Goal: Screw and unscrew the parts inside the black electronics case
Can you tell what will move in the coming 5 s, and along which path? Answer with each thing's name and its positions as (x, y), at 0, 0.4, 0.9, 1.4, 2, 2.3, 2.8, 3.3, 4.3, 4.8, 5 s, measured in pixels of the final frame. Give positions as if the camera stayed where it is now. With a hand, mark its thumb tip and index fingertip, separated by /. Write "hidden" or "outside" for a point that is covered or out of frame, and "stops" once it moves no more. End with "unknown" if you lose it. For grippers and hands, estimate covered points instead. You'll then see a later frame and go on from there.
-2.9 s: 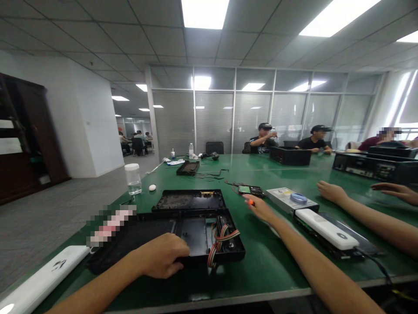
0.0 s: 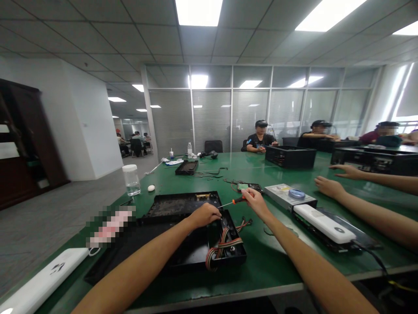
orange-handled screwdriver: (234, 201) (240, 202) (237, 205) (233, 208) (221, 204) (224, 205) (230, 204) (239, 188) (237, 273) (231, 230) (230, 218)
black case panel with ribbon wires: (175, 242) (175, 242) (175, 242) (175, 242) (175, 242) (175, 242) (175, 242) (175, 242) (177, 249) (178, 216) (178, 206)
black case panel with small circuit board: (184, 204) (184, 204) (184, 204) (184, 204) (184, 204) (184, 204) (184, 204) (184, 204) (183, 203) (171, 226) (169, 240)
left hand: (221, 219)/(222, 219) (222, 218)/(223, 218) (220, 220)/(222, 219) (220, 221)/(222, 220) (219, 221)/(220, 221) (219, 221)/(221, 221) (217, 221)/(220, 220) (211, 217)/(213, 218) (193, 215)/(194, 214) (188, 253)/(192, 250) (185, 274)/(188, 269)
right hand: (243, 191)/(245, 197) (249, 189)/(249, 196) (245, 193)/(246, 199) (237, 196)/(241, 203) (217, 194)/(225, 193) (223, 193)/(228, 194) (235, 190)/(238, 198) (250, 190)/(249, 196) (252, 276)/(246, 274) unknown

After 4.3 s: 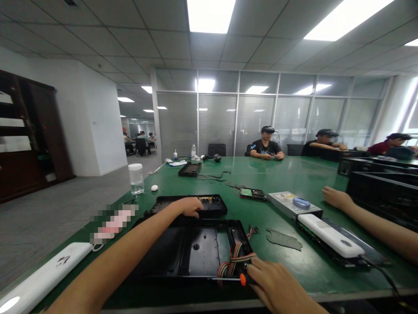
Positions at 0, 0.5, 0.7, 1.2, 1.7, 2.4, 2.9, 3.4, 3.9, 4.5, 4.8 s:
orange-handled screwdriver: (241, 279) (235, 235) (233, 223) (244, 207) stops
black case panel with ribbon wires: (182, 250) (183, 217) (183, 207) stops
black case panel with small circuit board: (188, 205) (178, 227) (175, 240) (178, 247) stops
left hand: (197, 217)/(198, 216) (193, 254)/(197, 252) (189, 276)/(193, 270) (211, 230)/(212, 231) (209, 230)/(208, 232) (213, 224)/(215, 225) (222, 226)/(223, 227) (221, 240)/(225, 239) (225, 228)/(223, 228) (225, 228)/(224, 229) (226, 230)/(224, 231)

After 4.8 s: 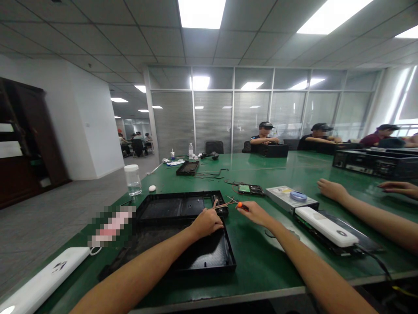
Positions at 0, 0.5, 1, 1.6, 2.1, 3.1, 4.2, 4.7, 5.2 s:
orange-handled screwdriver: (240, 205) (236, 192) (237, 210) (233, 213) (220, 207) (222, 208) (232, 208) (244, 183) (233, 287)
left hand: (223, 227)/(222, 228) (220, 228)/(225, 226) (219, 228)/(224, 221) (218, 228)/(224, 223) (218, 228)/(223, 222) (221, 228)/(226, 219) (219, 227)/(225, 220) (224, 237)/(223, 236) (191, 219)/(191, 213)
right hand: (239, 210)/(241, 213) (247, 200)/(246, 197) (247, 197)/(245, 200) (239, 201)/(240, 204) (215, 190)/(223, 190) (217, 193)/(225, 191) (237, 193)/(238, 200) (249, 190)/(247, 192) (240, 280)/(236, 275)

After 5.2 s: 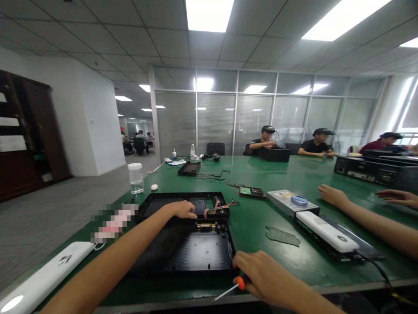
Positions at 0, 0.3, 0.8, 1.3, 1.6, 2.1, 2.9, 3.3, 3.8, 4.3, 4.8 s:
orange-handled screwdriver: (238, 284) (236, 271) (244, 231) (248, 206) (239, 212) (239, 210) (240, 207) (241, 198) (239, 206) (238, 208) (232, 209)
black case panel with ribbon wires: (182, 205) (181, 205) (179, 222) (178, 237) stops
black case panel with small circuit board: (176, 247) (179, 246) (196, 196) (195, 202) stops
left hand: (196, 218)/(195, 213) (193, 215)/(197, 210) (195, 249)/(199, 244) (201, 241)/(200, 237) (196, 214)/(194, 212) (201, 217)/(202, 219) (224, 218)/(225, 220) (223, 220)/(224, 221) stops
right hand: (244, 278)/(240, 273) (244, 266)/(241, 264) (233, 214)/(228, 207) (244, 209)/(245, 213) (239, 216)/(241, 219) (236, 213)/(240, 219) (235, 209)/(240, 216) (246, 207)/(246, 200) (248, 196)/(248, 198) (246, 197)/(246, 201) (233, 199)/(240, 201)

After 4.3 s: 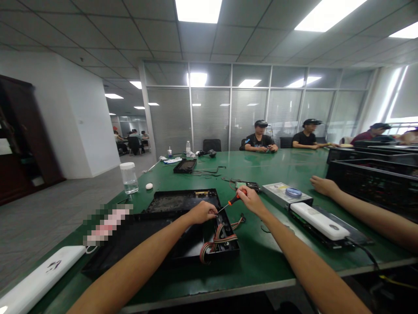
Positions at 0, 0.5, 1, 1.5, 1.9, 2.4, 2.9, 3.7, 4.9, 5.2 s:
orange-handled screwdriver: (230, 203) (224, 205) (217, 200) (219, 200) (237, 194) (237, 183) (229, 273) hidden (233, 204) (233, 203)
black case panel with ribbon wires: (169, 236) (169, 236) (169, 236) (169, 236) (169, 236) (169, 236) (166, 238) (173, 193) (174, 203) (174, 203)
black case panel with small circuit board: (183, 201) (183, 201) (183, 201) (183, 201) (183, 201) (183, 201) (182, 198) (172, 215) (171, 241) (171, 241)
left hand: (215, 217)/(218, 215) (214, 217)/(217, 217) (213, 217)/(215, 218) (214, 217)/(215, 218) (214, 217)/(217, 216) (198, 226)/(196, 225) (199, 206)/(200, 199) (189, 240)/(187, 236) (216, 224)/(217, 227) (215, 230)/(217, 234)
right hand: (238, 192)/(238, 196) (224, 194)/(231, 197) (210, 189)/(219, 188) (217, 192)/(222, 192) (250, 189)/(247, 194) (247, 187)/(245, 191) (240, 271)/(231, 259) (220, 214)/(216, 210) (230, 207)/(230, 210) (230, 206)/(229, 210)

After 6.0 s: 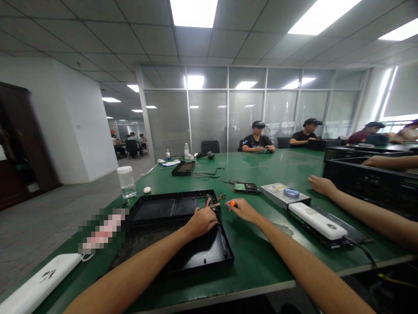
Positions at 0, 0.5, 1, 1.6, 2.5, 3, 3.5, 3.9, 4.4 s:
orange-handled screwdriver: (233, 203) (234, 198) (228, 208) (223, 207) (220, 208) (243, 190) (235, 182) (228, 263) (222, 260)
left hand: (218, 223)/(218, 225) (215, 224)/(219, 222) (214, 224)/(217, 223) (214, 225)/(219, 216) (213, 225)/(219, 214) (214, 223)/(219, 217) (217, 234)/(219, 235) (199, 214)/(203, 198) (183, 218)/(185, 212)
right hand: (229, 205)/(230, 212) (243, 189)/(242, 190) (236, 194)/(235, 197) (224, 198)/(228, 196) (219, 198)/(225, 199) (254, 186)/(252, 191) (244, 187)/(242, 191) (228, 258)/(225, 250) (228, 255)/(225, 253)

